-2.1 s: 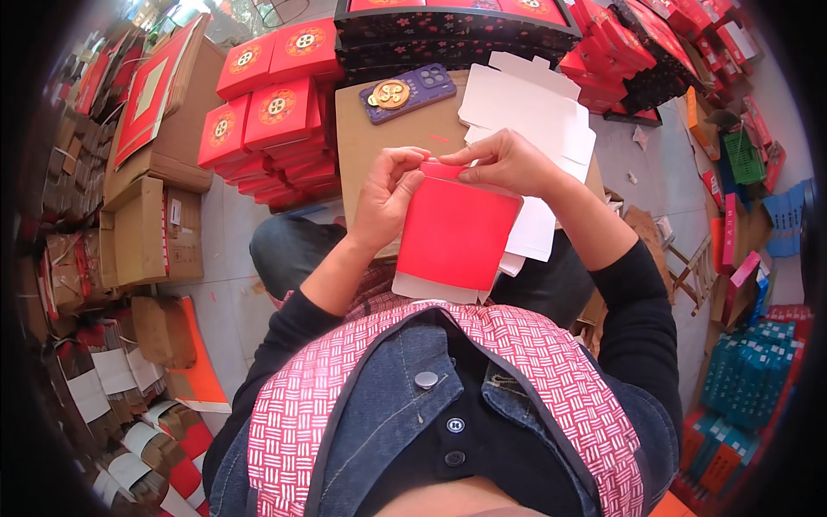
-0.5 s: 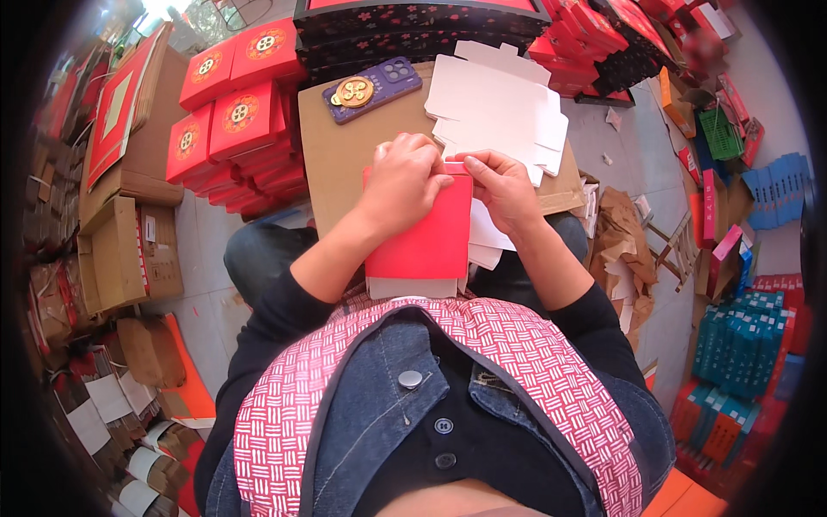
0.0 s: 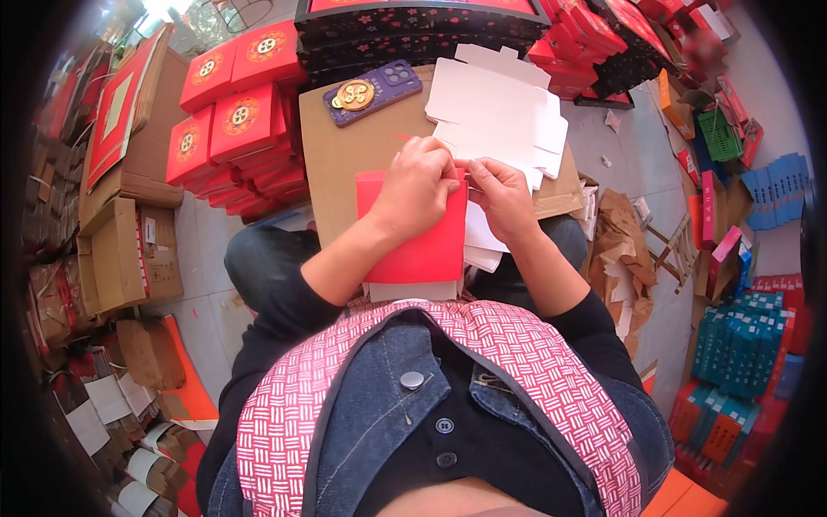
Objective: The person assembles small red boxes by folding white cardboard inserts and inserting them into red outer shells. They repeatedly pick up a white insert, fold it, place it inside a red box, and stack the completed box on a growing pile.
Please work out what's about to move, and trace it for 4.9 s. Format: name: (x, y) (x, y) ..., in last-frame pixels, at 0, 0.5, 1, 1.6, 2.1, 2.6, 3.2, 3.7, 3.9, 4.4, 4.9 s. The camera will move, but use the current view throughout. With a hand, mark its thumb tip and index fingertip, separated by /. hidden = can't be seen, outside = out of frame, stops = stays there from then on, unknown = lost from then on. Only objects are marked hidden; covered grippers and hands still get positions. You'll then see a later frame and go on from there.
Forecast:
red cardboard box with gold emblem: (419, 239) (418, 240) (418, 240) (414, 238) (415, 240) (416, 242) (414, 245) (417, 237) (417, 238) (435, 237) (434, 136)
left hand: (450, 183)/(444, 181) (453, 185)/(447, 182) (437, 181)/(434, 161) (410, 197)/(415, 175) (433, 195)/(433, 185) (437, 194)/(437, 190) (437, 190)/(435, 178) (395, 207)/(384, 179) (394, 205)/(383, 187) (406, 185)/(403, 167) (423, 95)/(414, 109)
right hand: (469, 165)/(455, 163) (472, 173)/(459, 166) (456, 202)/(454, 164) (462, 177)/(453, 168) (462, 167)/(452, 165) (460, 173)/(451, 167) (453, 194)/(449, 175) (467, 194)/(463, 177) (467, 190)/(460, 179) (477, 185)/(465, 178) (614, 194)/(611, 183)

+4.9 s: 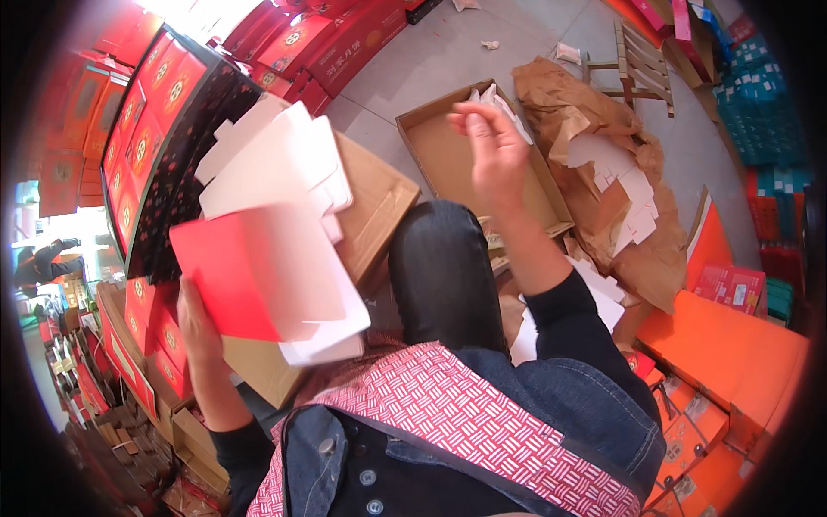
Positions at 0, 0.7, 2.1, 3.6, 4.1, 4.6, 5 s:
red cardboard box with gold emblem: (239, 275) (249, 324) (208, 309) (278, 416) (287, 404) (290, 399) (297, 399)
wrapped mooncake packet: (495, 101) (488, 122) hidden hidden hidden hidden hidden
left hand: (192, 278)/(212, 270) (204, 311)/(226, 301) (215, 338)/(231, 296) (263, 408)/(248, 386) (278, 403)/(251, 369) (269, 398)/(235, 378) (275, 390)/(253, 385)
right hand: (470, 120)/(457, 109) (489, 146)/(483, 129) (238, 339)/(232, 267) (212, 369)/(236, 366) (256, 385)/(241, 365) (268, 362)/(247, 352) (269, 360)/(251, 349)

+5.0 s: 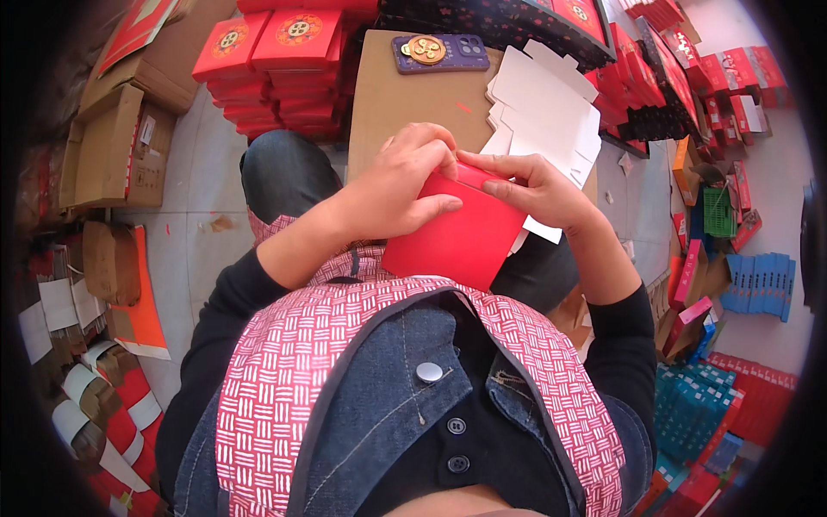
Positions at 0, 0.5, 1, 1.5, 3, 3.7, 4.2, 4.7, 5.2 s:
red cardboard box with gold emblem: (455, 233) (449, 232) (444, 224) (445, 231) (432, 236) (435, 231) (431, 235) stops
left hand: (453, 205)/(445, 177) (437, 203)/(416, 173) (439, 188)/(416, 172) (446, 189)/(424, 178) (483, 180)/(489, 162) (379, 199)/(421, 184) (387, 200)/(423, 189) (402, 199)/(428, 205) (378, 198)/(400, 200)
right hand: (485, 185)/(463, 157) (481, 187)/(457, 162) (523, 159)/(506, 157) (509, 185)/(505, 175) (506, 194)/(501, 187) (516, 216)/(504, 200) (520, 217)/(498, 197) (533, 215)/(491, 198) (515, 212)/(485, 205)

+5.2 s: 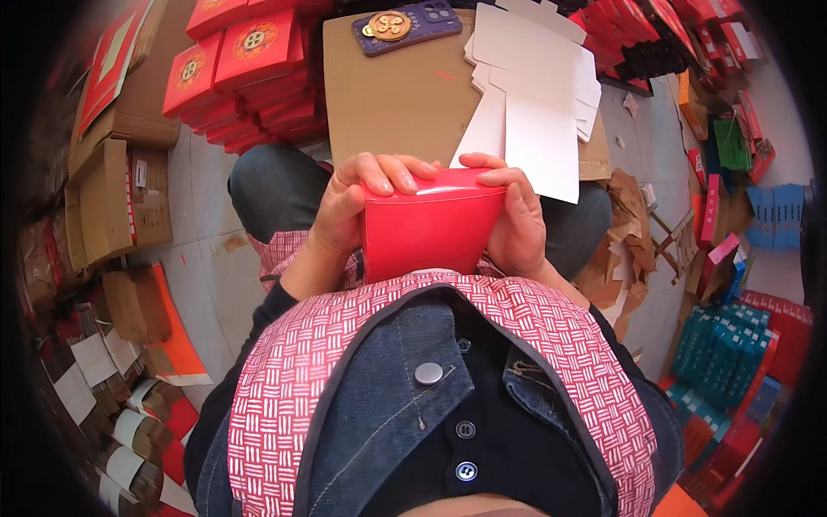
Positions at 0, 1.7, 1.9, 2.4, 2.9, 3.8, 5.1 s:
red cardboard box with gold emblem: (429, 226) (293, 168) (257, 101) (242, 42) stops
red and white foldable box blank: (536, 78) (536, 78) (536, 78) (534, 78) (517, 85) (531, 89) (473, 199)
left hand: (360, 199)/(386, 195) (216, 153)/(280, 133) (212, 101)/(218, 74) (229, 36)/(210, 19) (433, 148)/(447, 123) (494, 162)/(509, 149) (459, 158)/(466, 141)
right hand: (517, 181)/(483, 180) (343, 242)/(299, 252) (349, 221)/(302, 171) (524, 201)/(543, 157) (539, 203)/(542, 172) (553, 189)/(557, 185) (497, 171)/(488, 139)

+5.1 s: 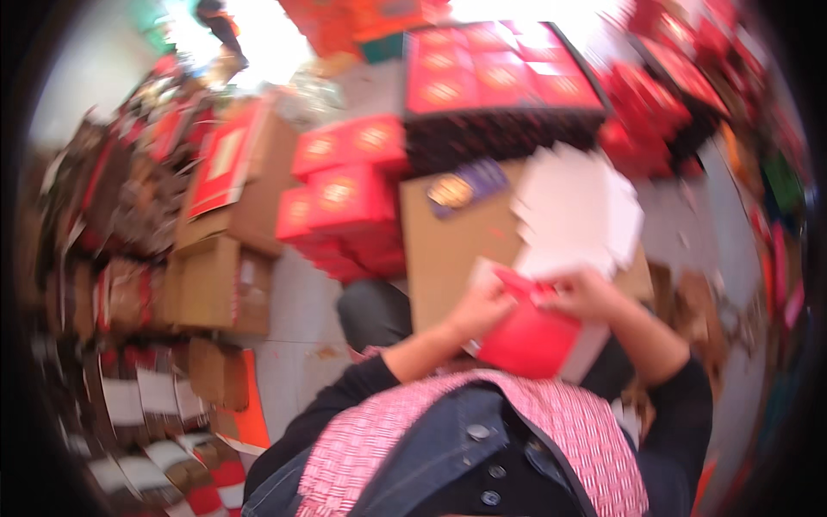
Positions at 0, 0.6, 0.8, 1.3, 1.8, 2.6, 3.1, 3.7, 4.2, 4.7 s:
red and white foldable box blank: (532, 330) (538, 330) (541, 333) (535, 339) (529, 332) (520, 333) (515, 306) (519, 309) (526, 326) (523, 328)
left hand: (512, 298)/(520, 282) (521, 302)/(528, 273) (526, 322)/(525, 287) (523, 326)/(517, 298) (517, 297)/(525, 297) (517, 292)/(520, 286) (498, 264)/(495, 233) (488, 261)/(501, 260) (503, 277)/(516, 273) (504, 286)/(495, 259)
right hand: (539, 307)/(533, 280) (562, 279)/(549, 267) (554, 284)/(538, 277) (553, 294)/(533, 280) (554, 302)/(534, 286) (566, 310)/(544, 288) (565, 268)/(559, 252) (562, 268)/(557, 252) (540, 255)/(534, 261) (540, 279)/(520, 264)

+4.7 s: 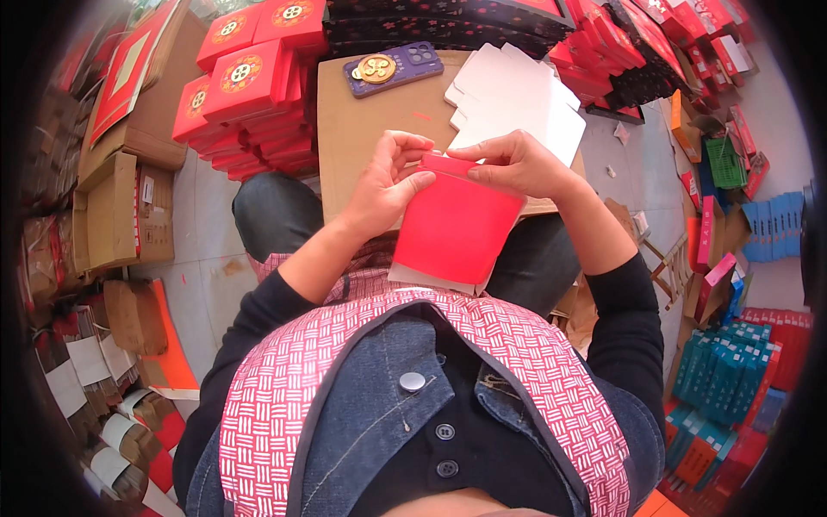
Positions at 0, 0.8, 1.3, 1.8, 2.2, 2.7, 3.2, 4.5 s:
red and white foldable box blank: (456, 225) (453, 224) (442, 232) (444, 238) (409, 148) (418, 178) (459, 135) (481, 278)
wrapped mooncake packet: hidden hidden hidden (580, 275) (580, 275) (551, 262) (705, 220) hidden
left hand: (432, 175)/(423, 145) (441, 171)/(437, 165) (476, 177)/(470, 172) (446, 206)/(460, 171) (391, 104)/(388, 94) (406, 123)/(403, 110) (414, 110)/(422, 88) (474, 236)/(477, 226)
right hand: (474, 173)/(452, 154) (508, 170)/(492, 164) (486, 175)/(476, 164) (482, 191)/(475, 164) (577, 255)/(576, 253) (539, 259)/(543, 256) (614, 179)/(621, 160) (547, 260)/(530, 246)

